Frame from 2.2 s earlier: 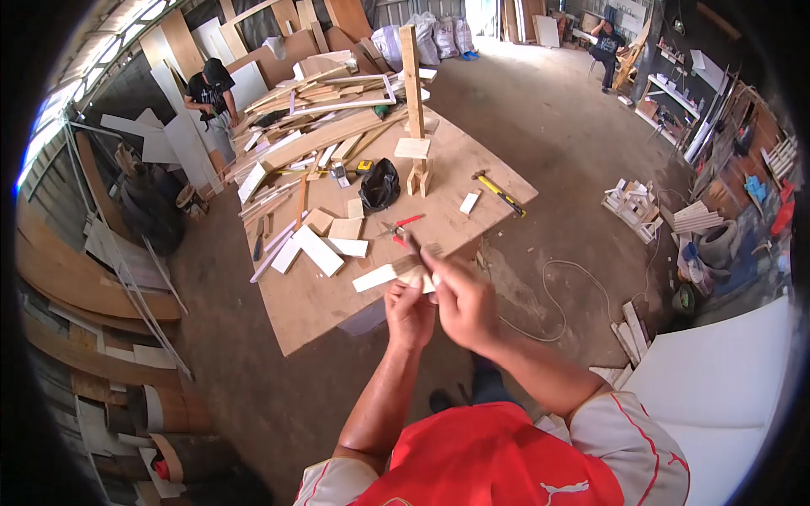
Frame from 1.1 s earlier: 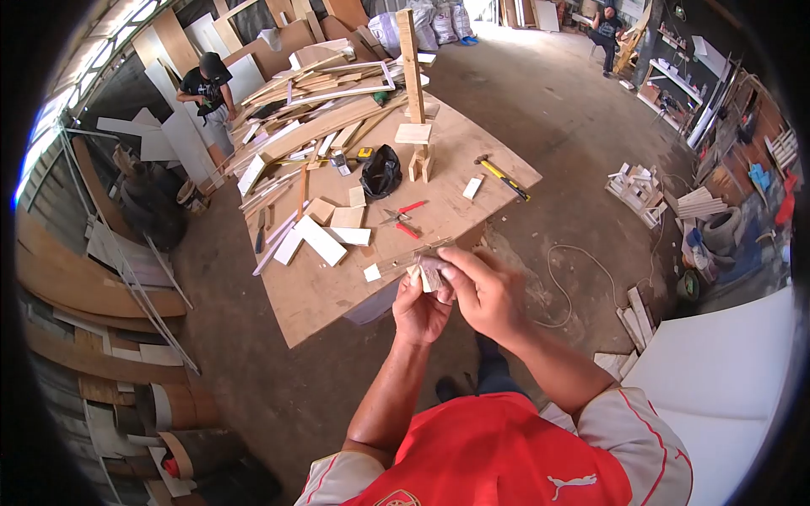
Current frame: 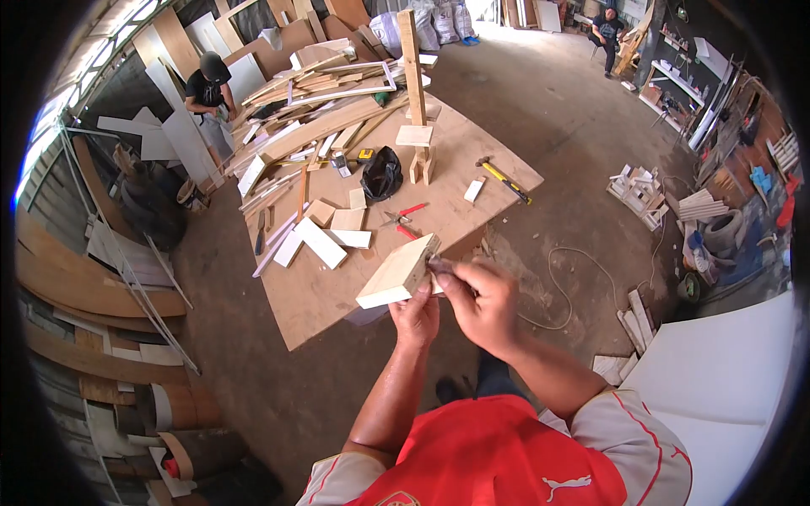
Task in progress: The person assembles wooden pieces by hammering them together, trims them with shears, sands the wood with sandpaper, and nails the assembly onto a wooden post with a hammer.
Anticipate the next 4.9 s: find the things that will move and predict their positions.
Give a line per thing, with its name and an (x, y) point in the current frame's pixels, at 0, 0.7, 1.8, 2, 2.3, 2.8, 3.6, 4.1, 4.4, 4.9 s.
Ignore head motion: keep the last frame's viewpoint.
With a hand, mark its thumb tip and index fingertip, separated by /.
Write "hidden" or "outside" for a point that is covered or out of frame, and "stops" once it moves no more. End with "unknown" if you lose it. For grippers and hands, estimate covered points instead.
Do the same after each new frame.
small wooden board with triangular brace: (400, 271) (386, 263) (390, 246) (399, 251) (399, 250) (404, 245) (436, 190) (452, 155) (453, 151) (468, 149)
rolled reddish-brown sandpaper: (438, 266) (429, 265) (435, 245) (436, 243) (437, 254) (439, 248) (460, 195) (473, 165) (485, 174) (483, 169)
left hand: (425, 285)/(411, 252) (414, 275)/(403, 248) (404, 253)/(423, 254) (414, 259)/(431, 259) (414, 257)/(429, 258) (423, 253)/(436, 249) (453, 199)/(458, 191) (464, 160)/(468, 157) (456, 157)/(462, 153) (469, 156)/(476, 152)
right hand: (447, 270)/(443, 257) (438, 260)/(438, 256) (442, 249)/(439, 252) (443, 251)/(440, 254) (445, 258)/(448, 265) (450, 250)/(450, 254) (478, 185)/(476, 189) (490, 148)/(488, 151) (508, 151)/(503, 148) (508, 147)/(498, 135)

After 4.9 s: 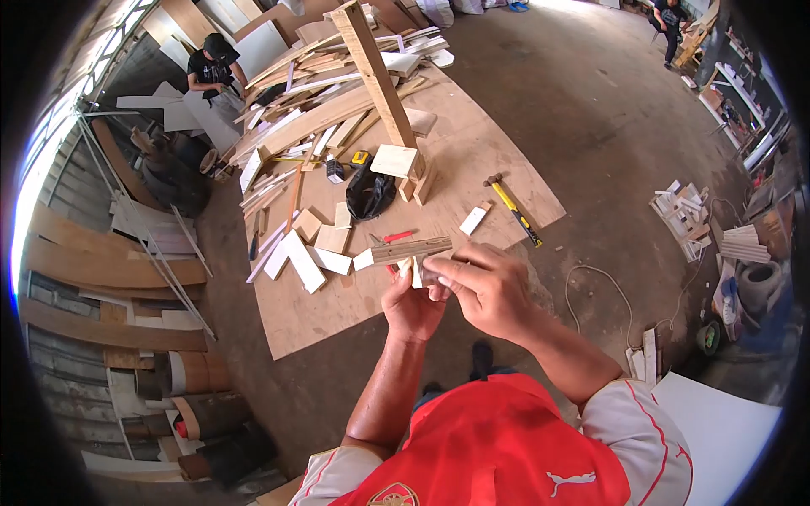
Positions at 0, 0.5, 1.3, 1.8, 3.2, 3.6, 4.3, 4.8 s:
small wooden board with triangular brace: (404, 253) (370, 278) (350, 249) (352, 250) (409, 354) (428, 344) (434, 327) (434, 330)
rolled reddish-brown sandpaper: (432, 272) (417, 275) (405, 257) stops
wooden post with small shelves: (397, 125) (397, 125) (397, 125) (394, 111) (488, 316) (490, 318) (485, 313) (486, 312)
left hand: (400, 269)/(419, 255) (368, 284)/(382, 280) (359, 250)/(358, 246) (363, 246)/(363, 246) (417, 351)/(418, 351) (437, 342)/(439, 344) (443, 326)/(445, 328) (444, 329)/(446, 330)
right hand: (450, 276)/(433, 260) (429, 277)/(418, 265) (390, 186)/(398, 169) (377, 109)/(392, 88) (471, 297)/(474, 296) (475, 296)/(477, 298) (472, 289)/(475, 295) (470, 287)/(475, 292)

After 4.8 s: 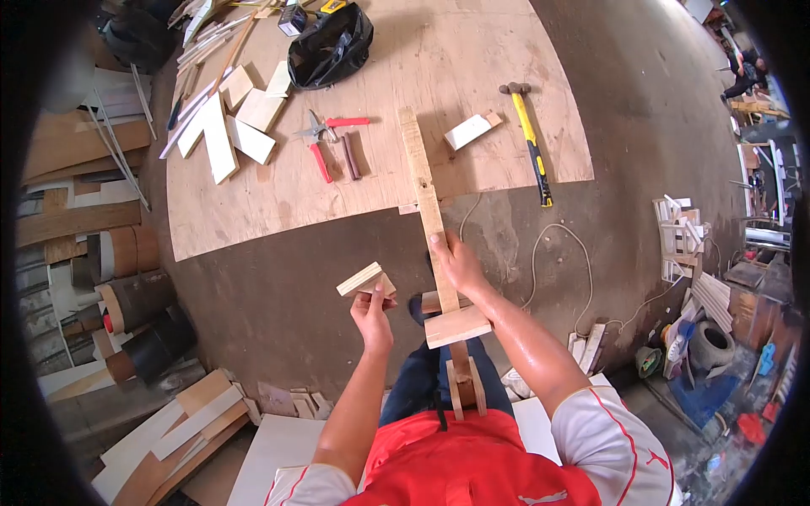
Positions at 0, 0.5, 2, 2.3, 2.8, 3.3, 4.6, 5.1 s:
small wooden board with triangular brace: (363, 280) (384, 238) (432, 191) (433, 192) (433, 199) (434, 207) stops
left hand: (377, 283)/(380, 283) (402, 243)/(389, 237) (439, 217)/(424, 213) (437, 216)/(422, 212) (439, 219)/(422, 210) (438, 219)/(423, 212) (444, 218)/(423, 205) (440, 230)/(428, 222)
right hand: (433, 234)/(436, 237) (433, 240)/(453, 214) (454, 187)/(456, 173) (455, 188)/(456, 174) (444, 200)/(443, 184) (454, 199)/(442, 187) stops

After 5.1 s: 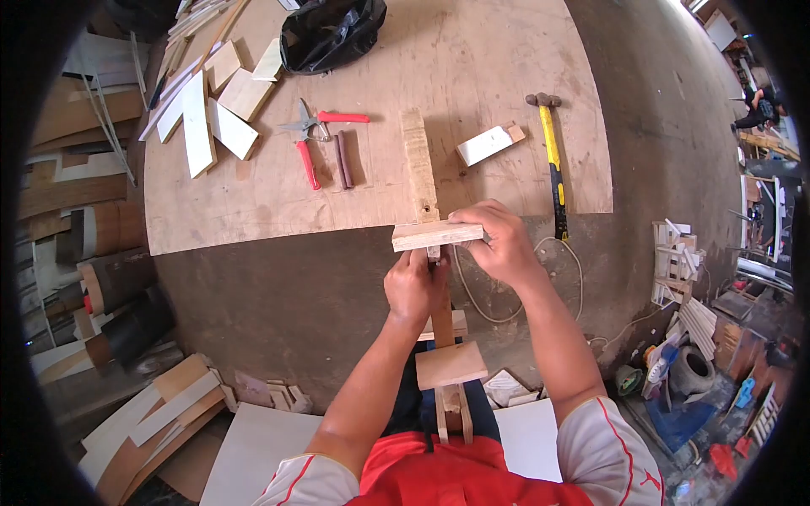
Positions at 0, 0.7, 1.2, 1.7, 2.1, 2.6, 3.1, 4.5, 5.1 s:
hammer with yellow and black handle: (553, 161) (553, 161) (553, 161) (553, 161) (553, 161) (553, 157) (565, 211) (482, 297) (487, 300)
right hand: (460, 238)/(457, 220) (457, 238)/(461, 218) (456, 239)/(459, 220) (455, 239)/(459, 220) (457, 240)/(459, 220) (527, 189)/(555, 177) (556, 247)/(553, 250) (502, 334)/(506, 306) (497, 334)/(503, 309)

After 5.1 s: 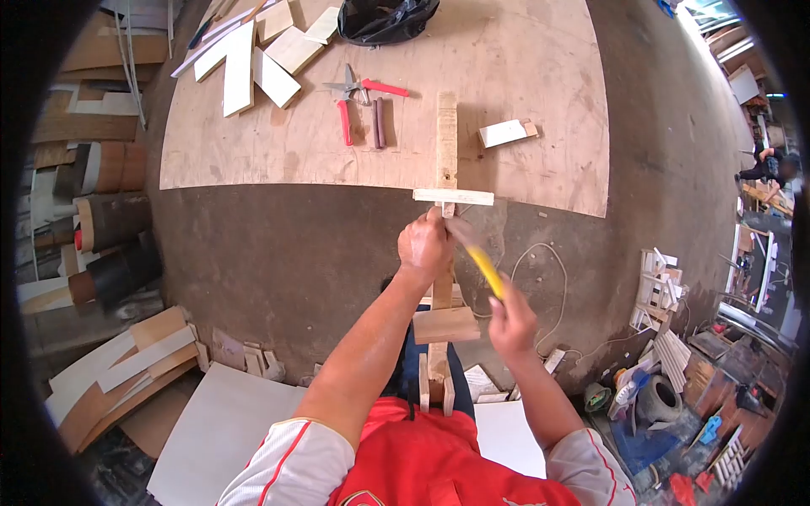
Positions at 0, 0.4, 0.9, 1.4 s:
hammer with yellow and black handle: (486, 269) (483, 270) (484, 155) (478, 161)
left hand: (450, 223)/(438, 223) (453, 225)/(440, 226) (455, 220)/(437, 224) (429, 213)/(415, 200)
right hand: (494, 297)/(503, 273) (493, 297)/(501, 273) (472, 186)/(486, 193) (473, 191)/(495, 209)

